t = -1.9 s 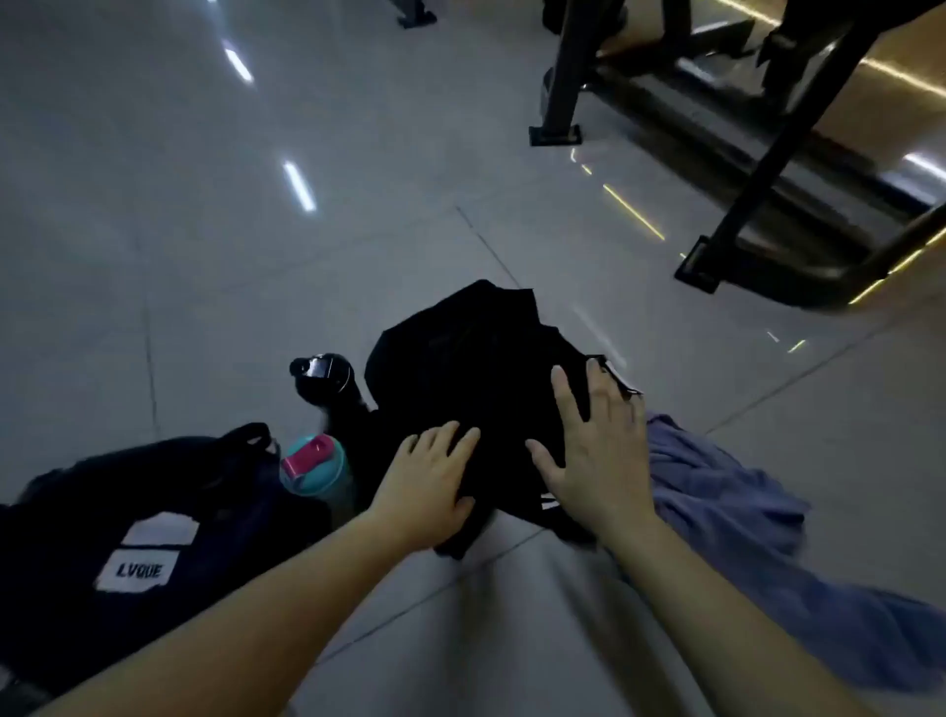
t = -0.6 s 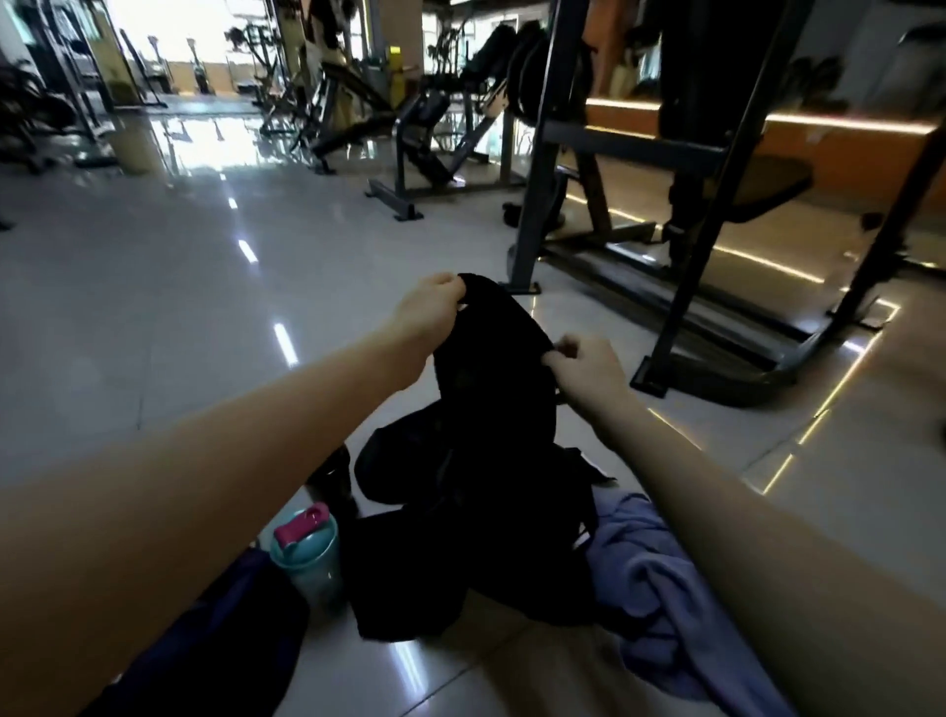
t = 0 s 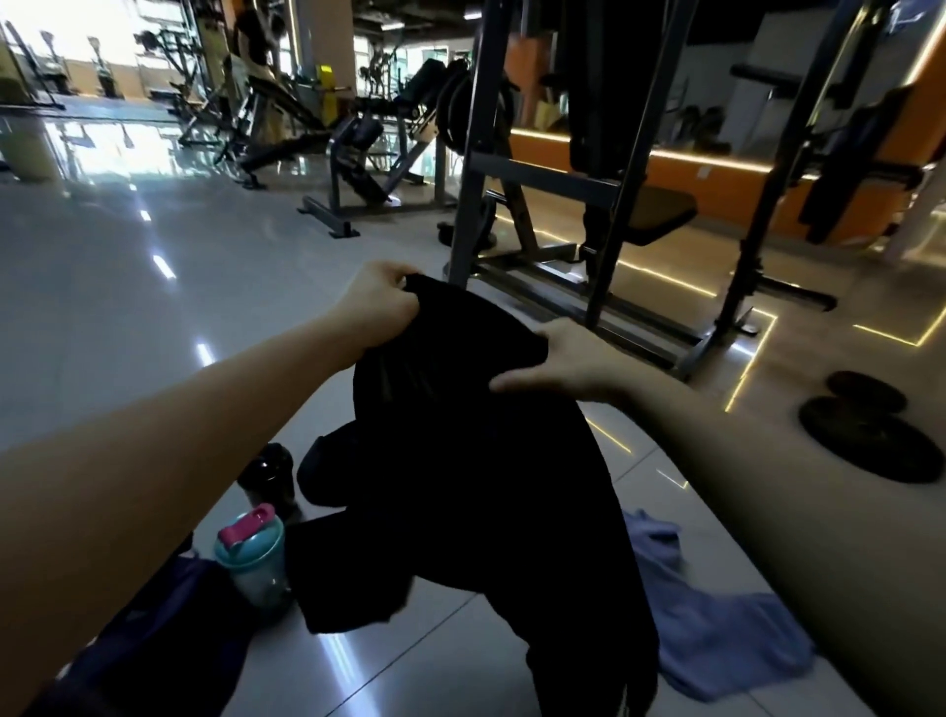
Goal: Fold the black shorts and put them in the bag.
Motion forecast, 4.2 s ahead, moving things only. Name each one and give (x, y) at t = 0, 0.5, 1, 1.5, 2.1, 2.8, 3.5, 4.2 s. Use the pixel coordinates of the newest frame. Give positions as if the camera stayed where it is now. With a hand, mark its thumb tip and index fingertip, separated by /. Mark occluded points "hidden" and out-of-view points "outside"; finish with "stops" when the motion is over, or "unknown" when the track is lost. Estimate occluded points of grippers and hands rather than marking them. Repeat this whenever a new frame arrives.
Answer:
black shorts with white stripes: (495, 458) (497, 446) (566, 435) (504, 503) (544, 429) (548, 452) (491, 438) (519, 438)
left hand: (415, 307)/(435, 310) (432, 328)/(470, 318) (480, 448)/(493, 431) (509, 351)/(506, 360) (507, 385)/(522, 373) (515, 319)/(523, 328) (449, 288)/(447, 297) (423, 322)/(427, 325)
right hand: (508, 373)/(504, 360) (572, 349)/(555, 348) (600, 300)/(593, 311) (555, 404)/(551, 396) (588, 323)/(573, 314) (603, 338)/(595, 345) (564, 367)/(553, 358) (635, 329)/(639, 330)

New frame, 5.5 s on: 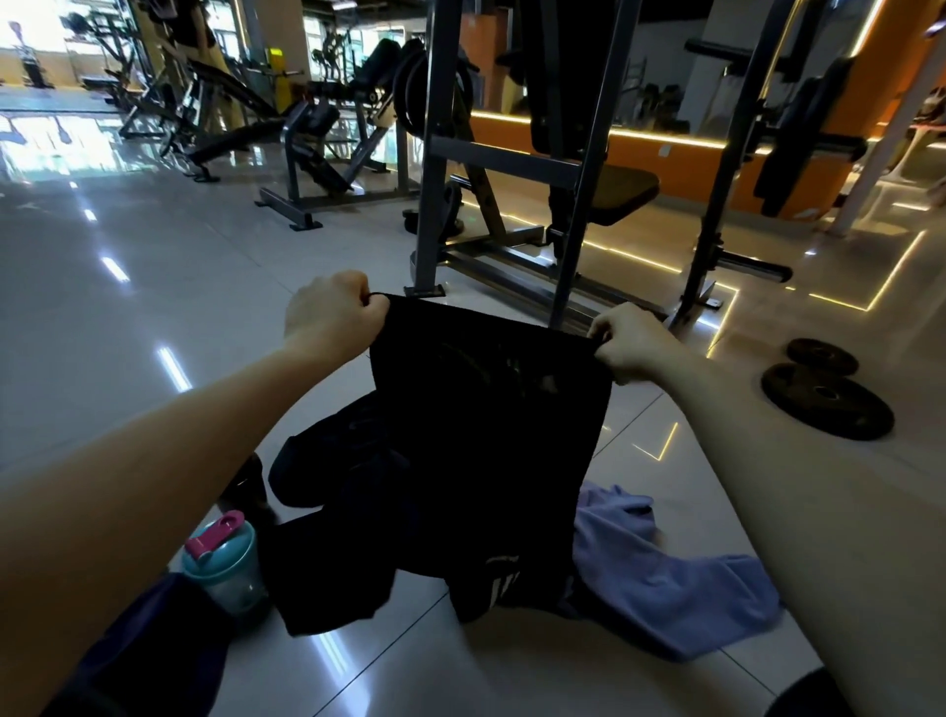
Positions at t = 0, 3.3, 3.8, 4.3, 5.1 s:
black shorts with white stripes: (488, 444) (491, 429) (517, 434) (523, 413) (505, 413)
left hand: (372, 294)/(362, 312) (383, 336)/(396, 333) (402, 328)/(432, 344) (447, 304)/(444, 276) (394, 288)/(395, 275)

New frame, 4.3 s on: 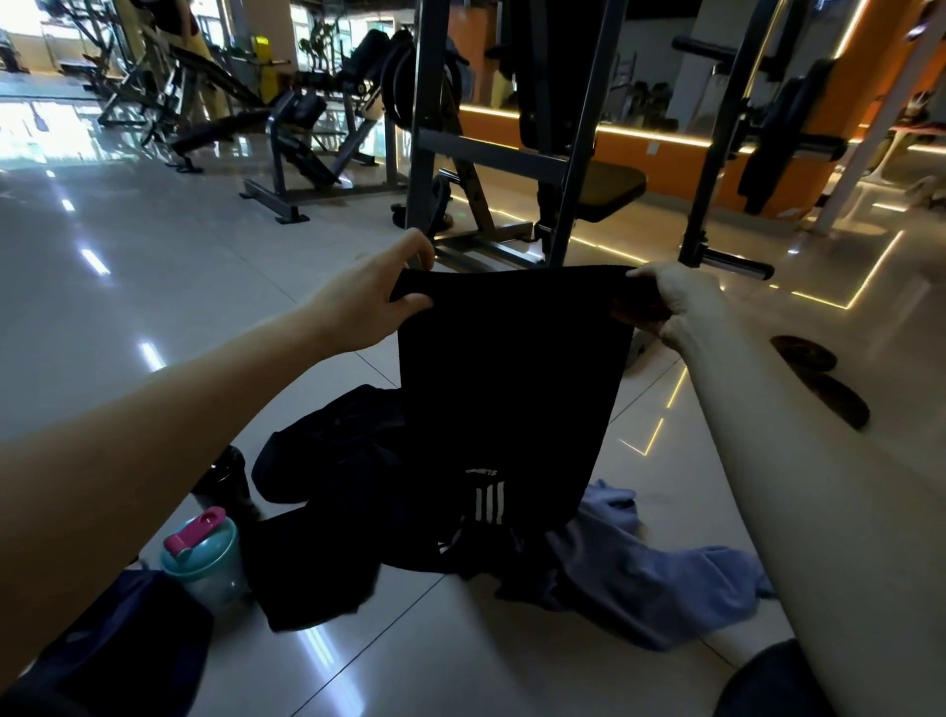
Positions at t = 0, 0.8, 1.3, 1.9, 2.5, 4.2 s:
black shorts with white stripes: (506, 407) (489, 407) (480, 404) (464, 424) (426, 375) outside
left hand: (430, 298)/(427, 269) (377, 282)/(378, 268) (356, 275)/(369, 265) (336, 297)/(350, 287) (305, 249)/(318, 237) outside
right hand: (627, 282)/(632, 280) (619, 275)/(613, 285) (603, 233)/(594, 269) (580, 294)/(572, 282) (532, 270)/(523, 260) outside

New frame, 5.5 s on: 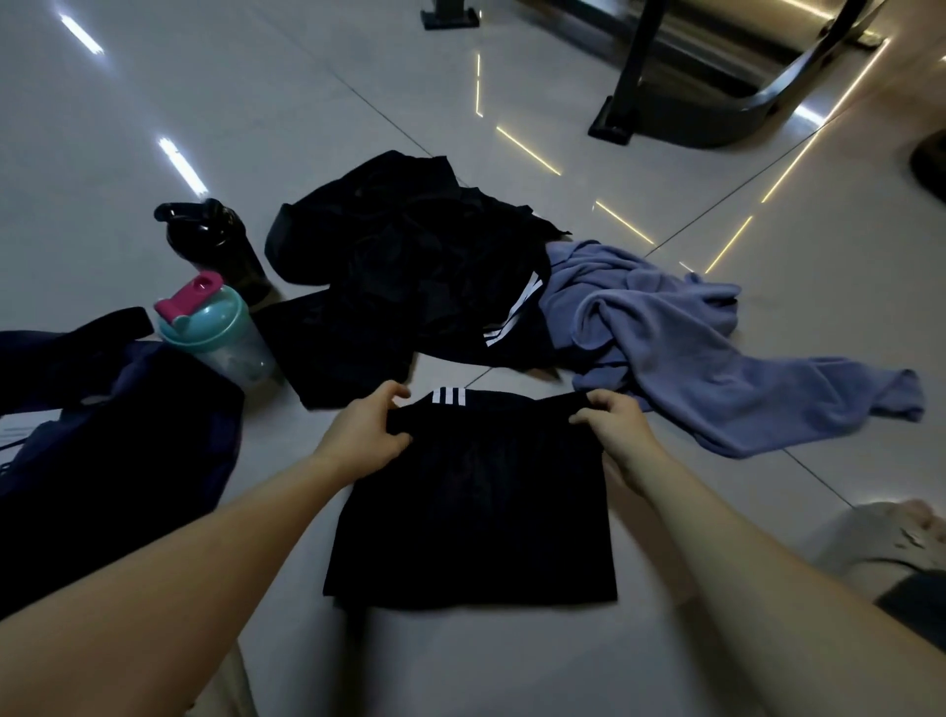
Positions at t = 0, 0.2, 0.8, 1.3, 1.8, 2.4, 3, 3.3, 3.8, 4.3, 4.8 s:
black shorts with white stripes: (480, 503) (479, 499) (490, 491) (485, 488) (496, 506) (514, 514) (495, 514) (504, 527) (503, 503) (516, 515) (517, 526)
left hand: (407, 436)/(413, 404) (417, 419)/(412, 414) (459, 438)/(450, 393) (460, 484)/(439, 432) (446, 517)/(430, 485) (430, 610)/(447, 547) (448, 575)/(451, 561) (474, 504)/(478, 498) (444, 471)/(437, 445) (516, 522)/(500, 450) (510, 534)/(493, 471)
right hand: (574, 425)/(575, 424) (571, 412)/(566, 405) (566, 405)/(580, 377) (526, 488)/(534, 438) (532, 555)/(527, 510) (530, 680)/(517, 573) (571, 597)/(552, 586) (607, 541)/(577, 529) (587, 497)/(593, 499) (603, 507)/(621, 533) (534, 548)/(542, 496)

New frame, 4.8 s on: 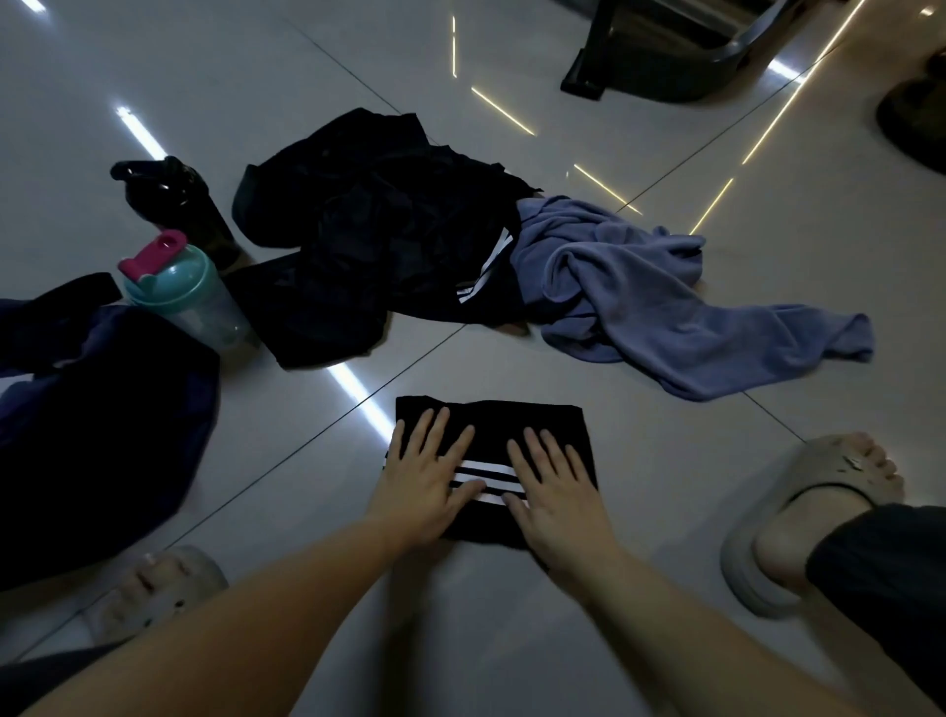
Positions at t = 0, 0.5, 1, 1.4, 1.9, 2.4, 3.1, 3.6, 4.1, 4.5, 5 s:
black shorts with white stripes: (491, 470) (485, 465) (478, 439) (493, 466) (509, 480) (516, 481) (507, 486) (506, 482) (429, 330) (200, 301) (80, 359)
left hand: (482, 475)/(467, 421) (449, 471)/(399, 461) (426, 432)/(414, 417) (448, 435)/(457, 417) (469, 452)/(473, 433) (523, 486)/(488, 433) (493, 494)/(460, 464) (503, 495)/(501, 479) (412, 347)/(417, 315) (179, 332)/(171, 297) (32, 356)/(47, 352)
right hand: (507, 490)/(515, 443) (500, 491)/(512, 444) (462, 524)/(463, 459) (513, 392)/(502, 414) (524, 446)/(533, 418) (544, 427)/(556, 410) (516, 473)/(515, 422) (518, 472)/(549, 448) (495, 256)/(439, 306) (174, 326)/(227, 264) (115, 350)/(68, 252)

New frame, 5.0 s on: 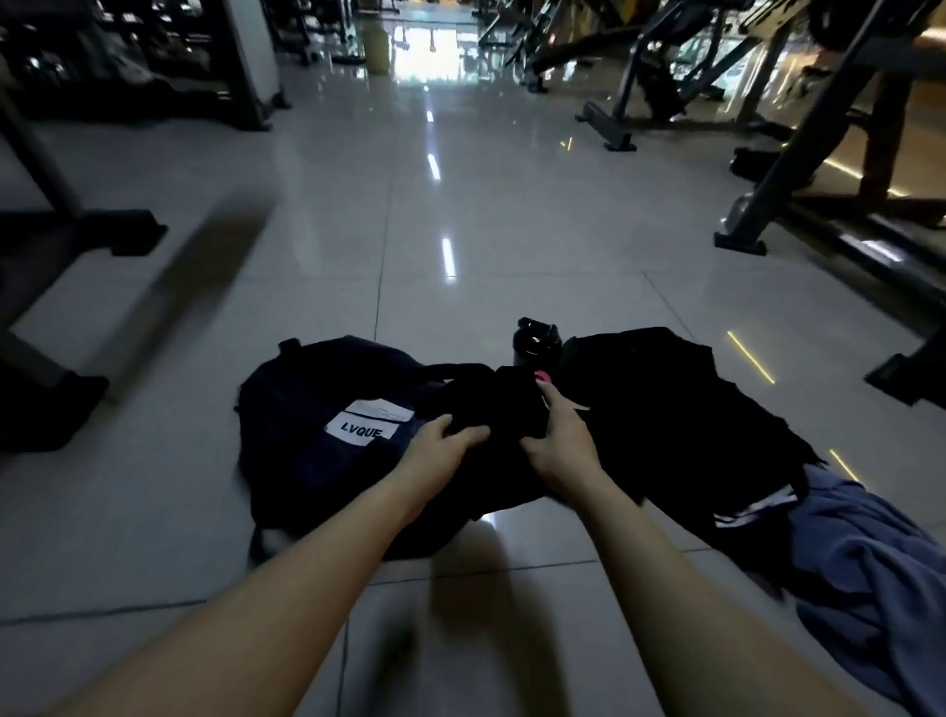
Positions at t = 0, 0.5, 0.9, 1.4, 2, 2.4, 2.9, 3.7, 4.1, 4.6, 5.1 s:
black shorts with white stripes: (495, 436) (474, 411) (412, 498) (402, 530) (330, 492) (302, 531) (313, 519) (320, 519) (320, 519) hidden hidden
navy duffel bag with white label: (355, 444) (354, 458) (355, 494) (362, 499) (373, 505) (373, 513) (373, 507) (372, 512) (376, 509) (375, 511) (380, 521)
left hand: (490, 427)/(481, 422) (417, 482)/(435, 470) (376, 587)/(356, 600) (351, 576)/(280, 539) (269, 560)/(269, 586) (248, 568)/(254, 590) (252, 553)/(259, 579) (288, 543)/(261, 583) (289, 530)/(282, 553) (307, 540)/(314, 539) (325, 570)/(308, 524)
right hand: (520, 442)/(527, 378) (501, 415)/(489, 377) (435, 491)/(435, 443) (431, 527)/(429, 478) (354, 487)/(359, 440) (329, 536)/(333, 508) (333, 594)/(295, 554) (335, 543)/(351, 534) (343, 551)/(337, 542) (373, 537)/(387, 530) (394, 538)/(391, 525)

